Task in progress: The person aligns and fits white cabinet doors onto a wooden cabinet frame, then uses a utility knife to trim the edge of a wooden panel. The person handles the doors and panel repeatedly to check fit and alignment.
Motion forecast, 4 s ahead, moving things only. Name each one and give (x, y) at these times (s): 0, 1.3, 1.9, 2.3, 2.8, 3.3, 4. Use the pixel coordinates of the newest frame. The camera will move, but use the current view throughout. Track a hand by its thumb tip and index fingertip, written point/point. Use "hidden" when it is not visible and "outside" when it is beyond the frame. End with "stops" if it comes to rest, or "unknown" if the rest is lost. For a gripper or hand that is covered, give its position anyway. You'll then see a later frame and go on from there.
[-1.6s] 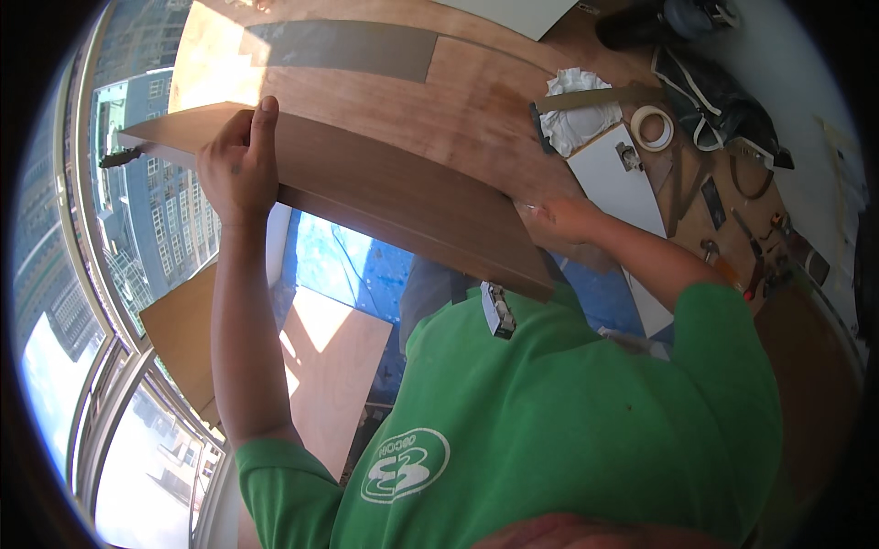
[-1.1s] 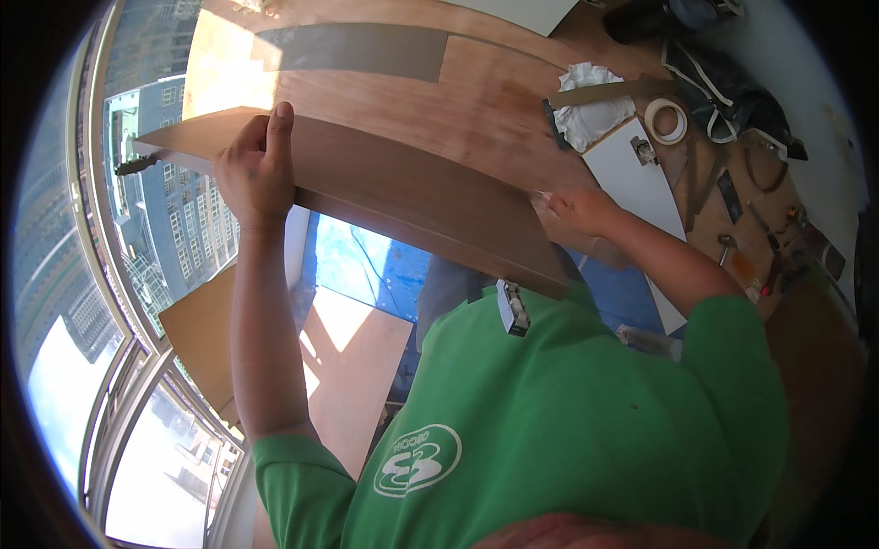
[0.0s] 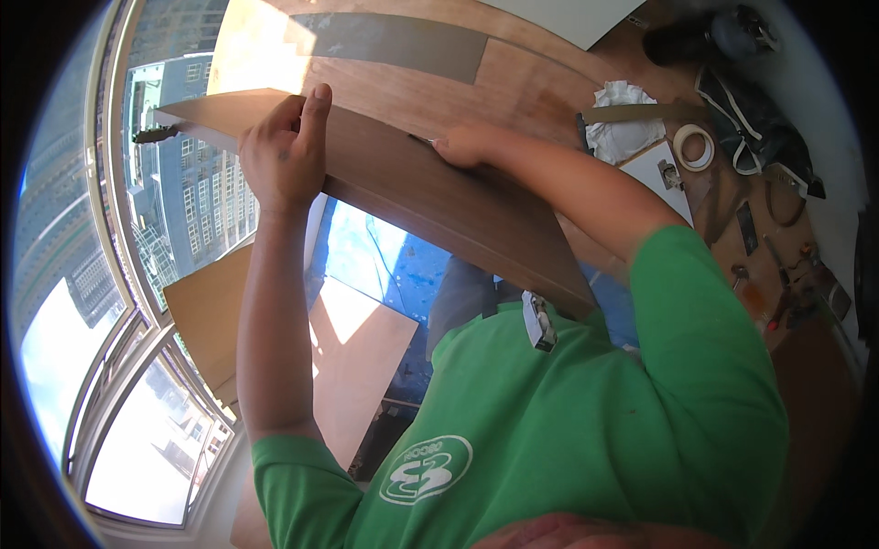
brown wood-grain cabinet door panel: (409, 188) (412, 186) (417, 191) (388, 181) (316, 146) (281, 139) (321, 154)
black and orange utility knife: (437, 143) (580, 224) (595, 222) (606, 207) (604, 165) (410, 94) (435, 115)
left hand: (324, 83)/(312, 118) (320, 81)/(309, 119) (319, 83)/(309, 117) (333, 139)/(317, 129) (253, 154)/(241, 124) (251, 149)/(243, 126) (291, 187)/(292, 161)
right hand: (433, 144)/(449, 148) (577, 225)/(590, 233) (582, 220)/(591, 232) (592, 204)/(596, 213) (585, 148)/(595, 167) (396, 95)/(423, 105) (422, 118)/(447, 132)

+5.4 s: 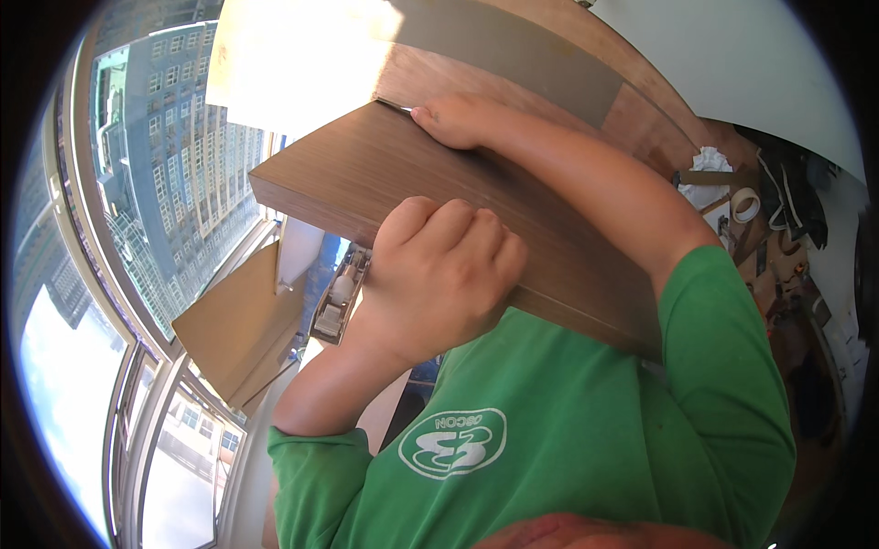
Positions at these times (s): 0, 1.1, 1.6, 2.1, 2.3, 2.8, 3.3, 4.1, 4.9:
brown wood-grain cabinet door panel: (460, 189) (523, 226) (517, 230) (480, 196) (472, 192) (472, 195) (515, 227) (527, 234) (478, 203)
black and orange utility knife: (413, 111) (598, 217) (586, 173) (415, 107) (412, 110) (425, 117) (541, 180) (626, 230) (423, 114)
left hand: (477, 274)/(489, 245) (470, 263)/(494, 237) (469, 266)/(485, 247) (478, 267)/(481, 258) (475, 270)/(483, 253) (471, 266)/(481, 251) (475, 259)/(485, 247) (460, 268)/(487, 239) (483, 254)/(488, 246)
right hand: (414, 111)/(433, 125) (598, 218)/(609, 230) (574, 171)/(581, 181) (415, 111)/(435, 126) (410, 111)/(430, 125) (424, 117)/(444, 133) (542, 184)/(558, 198) (622, 231)/(631, 243) (426, 117)/(443, 137)

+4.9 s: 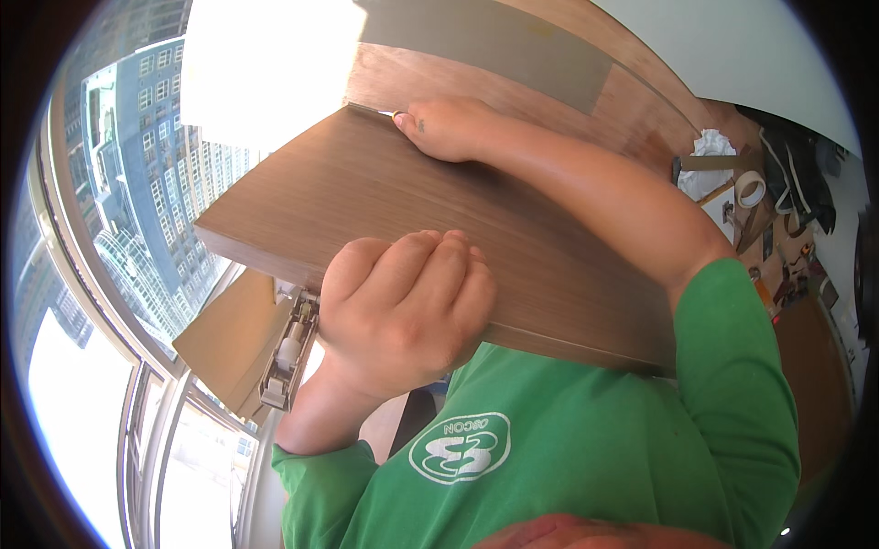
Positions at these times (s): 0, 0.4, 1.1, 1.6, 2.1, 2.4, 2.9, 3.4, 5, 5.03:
brown wood-grain cabinet door panel: (450, 217) (436, 215) (443, 213) (433, 218) (438, 219) (440, 222) (451, 221) (508, 250) (548, 261) (548, 262)
black and orange utility knife: (398, 115) (390, 114) (448, 115) (392, 115) (393, 118) (452, 141) (540, 183) (599, 197) (629, 230) (632, 229)
long thin strip of veneer: hidden hidden hidden hidden hidden (377, 110) (425, 114) (494, 136) (538, 152) (544, 147)
left hand: (460, 274)/(463, 266) (464, 268)/(463, 263) (455, 274)/(455, 273) (461, 269)/(462, 272) (452, 261)/(452, 279) (460, 267)/(457, 277) (455, 264)/(449, 289) (429, 312)/(442, 280) (503, 321)/(495, 286) (506, 327)/(495, 287)
right hand: (401, 119)/(422, 138) (388, 115)/(415, 132) (444, 117)/(468, 141) (389, 117)/(418, 133) (392, 120)/(425, 141) (450, 145)/(480, 165) (542, 187)/(564, 204) (596, 200)/(604, 210) (621, 232)/(628, 239) (626, 234)/(632, 241)

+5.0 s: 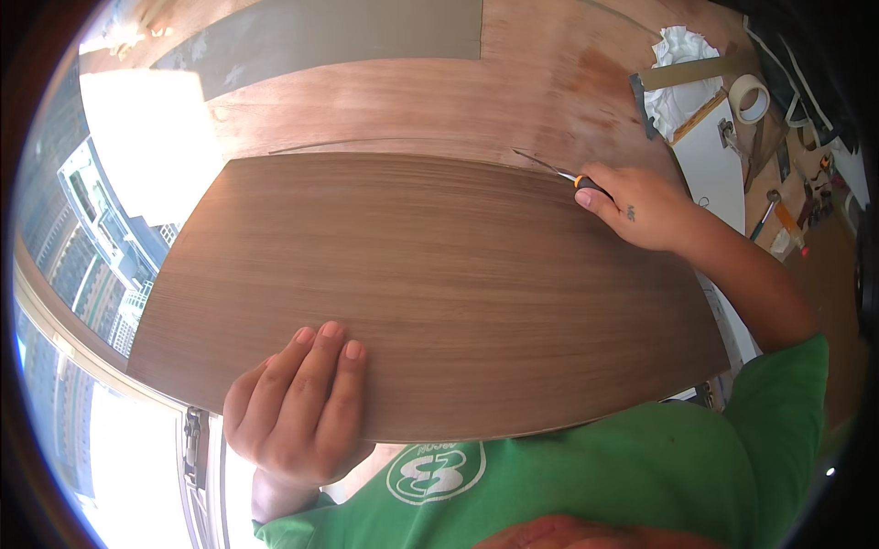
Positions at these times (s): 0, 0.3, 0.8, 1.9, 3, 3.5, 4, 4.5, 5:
brown wood-grain cabinet door panel: (426, 288) (441, 284) (448, 282) (439, 282) (438, 281) (449, 279) (452, 278) (458, 281) (450, 280)
black and orange utility knife: (588, 184) (607, 161) (553, 181) (543, 174) (511, 175) (511, 175) (530, 177) (592, 187) (510, 174)
long thin strip of veneer: (385, 140) (379, 108) (360, 44) stops
left hand: (380, 381)/(348, 346) (370, 380)/(342, 342) (364, 368)/(341, 347) (376, 372)/(339, 344) (369, 368)/(339, 342) (359, 358)/(337, 343) (354, 357)/(339, 342) (352, 357)/(341, 341) (360, 361)/(339, 346)
right hand: (577, 194)/(593, 197) (605, 156)/(605, 171) (557, 187)/(566, 184) (557, 180)/(536, 163) (534, 190)/(510, 172) (539, 190)/(514, 173) (554, 192)/(533, 174) (608, 202)/(587, 185) (525, 188)/(509, 173)

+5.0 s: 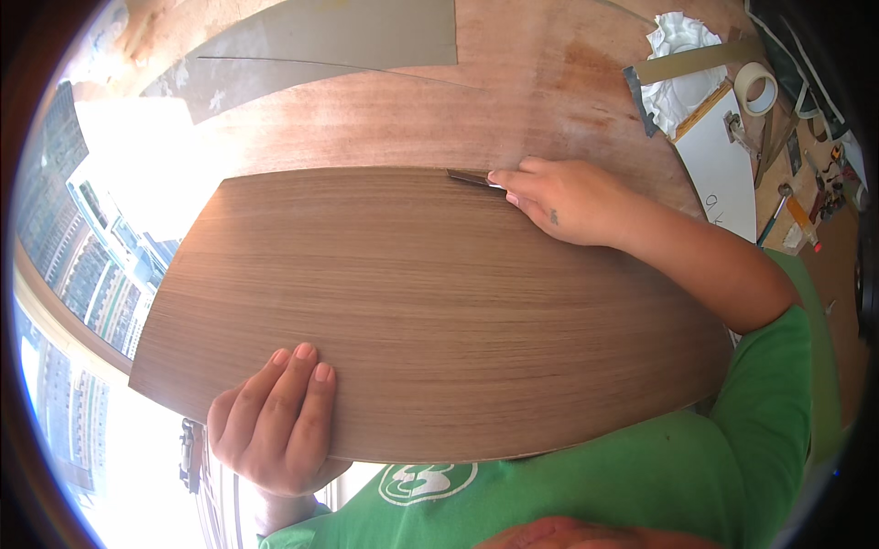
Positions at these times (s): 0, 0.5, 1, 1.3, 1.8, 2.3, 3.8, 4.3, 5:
brown wood-grain cabinet door panel: (429, 307) (431, 309) (429, 310) (426, 309) (421, 308) (427, 309) (398, 320) (378, 323) (355, 327)
black and orange utility knife: (501, 185) (520, 189) (602, 199) (508, 185) (495, 186) (531, 190) (550, 31) stops
left hand: (340, 389)/(320, 374) (339, 388)/(319, 373) (332, 387)/(319, 372) (336, 389)/(320, 375) (334, 391)/(320, 369) (332, 391)/(318, 373) (317, 388)/(328, 384) (334, 387)/(344, 391) (338, 390)/(346, 389)
right hand: (516, 200)/(500, 185) (537, 199)/(522, 187) (610, 209)/(595, 192) (525, 196)/(507, 181) (511, 197)/(494, 185) (545, 201)/(530, 187) (556, 139)/(556, 133) (557, 169)/(561, 160) (537, 152)/(531, 140)

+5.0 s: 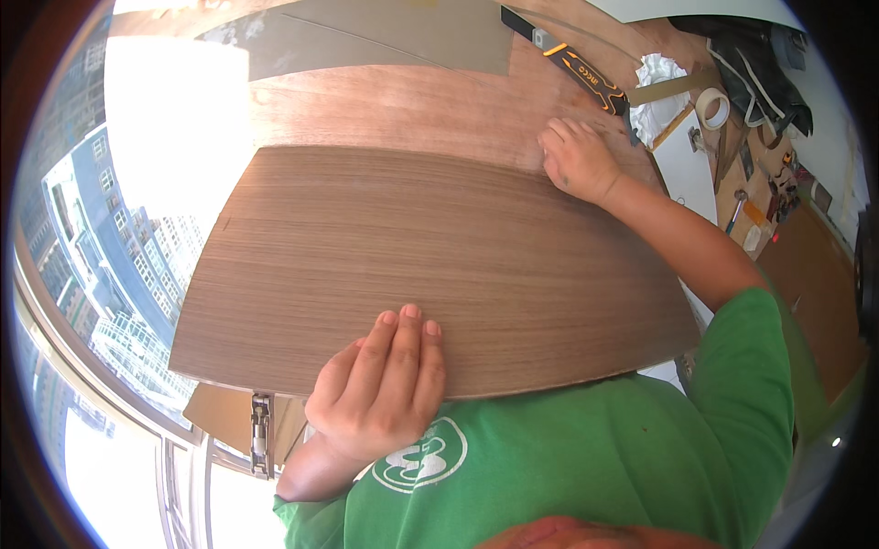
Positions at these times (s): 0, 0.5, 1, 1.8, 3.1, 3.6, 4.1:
brown wood-grain cabinet door panel: (439, 264) (435, 260) (432, 260) (426, 259) (420, 257) (425, 260) (453, 262)
right hand: (547, 159)/(544, 148) (519, 167)/(512, 153) (519, 169)/(515, 162) (514, 173)/(508, 163) (498, 158)/(499, 158) (465, 132)/(465, 134) (513, 123)/(511, 126)

